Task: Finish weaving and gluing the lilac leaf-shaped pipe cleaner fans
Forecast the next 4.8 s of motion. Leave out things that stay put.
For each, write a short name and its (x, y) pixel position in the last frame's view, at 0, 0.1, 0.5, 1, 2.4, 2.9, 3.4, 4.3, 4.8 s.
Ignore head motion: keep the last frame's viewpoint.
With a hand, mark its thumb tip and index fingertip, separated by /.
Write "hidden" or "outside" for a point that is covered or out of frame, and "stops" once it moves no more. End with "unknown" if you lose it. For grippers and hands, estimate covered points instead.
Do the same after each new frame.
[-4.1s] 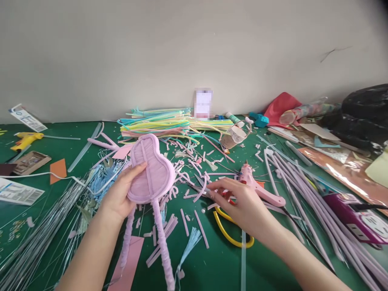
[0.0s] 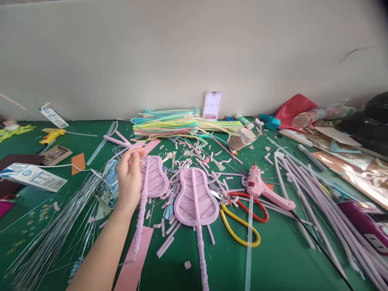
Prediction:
left hand: (134, 152)/(142, 153) (135, 153)/(143, 152) (141, 154)/(147, 154) (163, 166)/(167, 164) (190, 181)/(192, 172) (190, 184)/(188, 181) (194, 186)/(195, 185) (178, 148)/(179, 146) (179, 143)/(177, 138)

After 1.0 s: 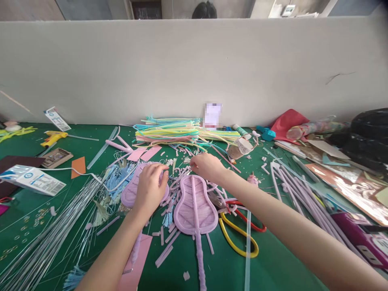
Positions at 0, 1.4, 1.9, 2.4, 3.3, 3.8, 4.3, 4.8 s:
left hand: (167, 172)/(171, 170) (193, 188)/(196, 180) (193, 191)/(191, 188) (197, 193)/(197, 192) (180, 155)/(182, 153) (182, 150)/(180, 145) (194, 166)/(198, 169) (178, 156)/(183, 160)
right hand: (194, 167)/(192, 169) (195, 185)/(192, 179) (199, 185)/(195, 190) (200, 187)/(199, 197) (204, 187)/(201, 193) (212, 182)/(209, 188) (218, 179)/(215, 183) (223, 177)/(219, 179)

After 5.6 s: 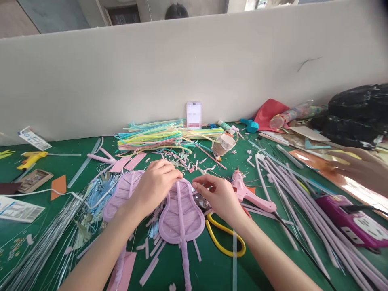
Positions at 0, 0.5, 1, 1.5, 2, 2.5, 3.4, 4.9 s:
left hand: (179, 177)/(182, 179) (180, 194)/(186, 197) (181, 200)/(188, 203) (175, 194)/(180, 197) (181, 197)/(182, 198) (176, 197)/(182, 200) (180, 200)/(182, 206) (176, 195)/(180, 196)
right hand: (194, 183)/(192, 186) (190, 204)/(190, 207) (191, 213)/(194, 214) (188, 200)/(190, 207) (190, 186)/(189, 192) (188, 203)/(188, 207) (187, 193)/(187, 199) (183, 195)/(184, 199)

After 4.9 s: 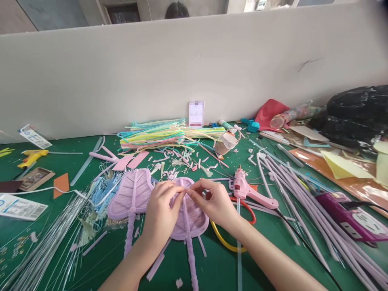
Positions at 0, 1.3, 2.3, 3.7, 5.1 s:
left hand: (181, 192)/(185, 193) (178, 191)/(183, 191) (180, 197)/(187, 198) (183, 195)/(189, 194) (149, 130)/(150, 119)

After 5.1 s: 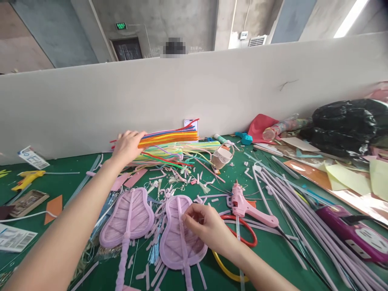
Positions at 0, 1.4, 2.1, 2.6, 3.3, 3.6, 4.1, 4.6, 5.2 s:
left hand: (146, 148)/(147, 138) (176, 219)/(180, 216) (176, 221)/(181, 220) (174, 221)/(176, 223) (178, 220)/(179, 225) (179, 222)/(179, 228) (178, 221)/(180, 225) (181, 229)/(182, 238) (177, 222)/(180, 216)
right hand: (183, 216)/(186, 225) (179, 215)/(182, 223) (180, 215)/(182, 224) (179, 218)/(178, 226) (181, 218)/(182, 222) (182, 223)/(180, 226) (181, 220)/(181, 225) (179, 230)/(184, 236) (178, 215)/(179, 223)

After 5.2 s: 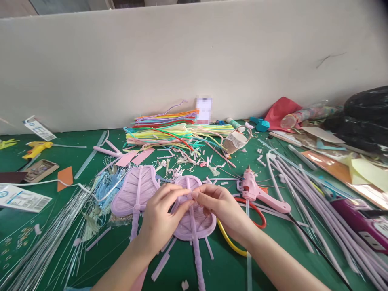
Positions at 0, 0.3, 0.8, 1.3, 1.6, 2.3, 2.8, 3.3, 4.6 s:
pink hot glue gun: (256, 192) (256, 192) (256, 192) (256, 192) (256, 192) (256, 192) (256, 192) (256, 192) (271, 188)
left hand: (188, 199)/(192, 194) (187, 199)/(194, 192) (188, 197)/(189, 192) (189, 195)/(187, 203) (192, 198)/(191, 201) (187, 198)/(192, 190) (180, 194)/(184, 190) (180, 196)/(182, 195) (183, 192)/(185, 195)
right hand: (192, 193)/(191, 201) (194, 190)/(191, 200) (193, 191)/(194, 198) (189, 197)/(191, 203) (191, 194)/(192, 201) (192, 191)/(192, 200) (202, 180)/(198, 185) (267, 197)/(264, 187) (244, 198)/(243, 192)

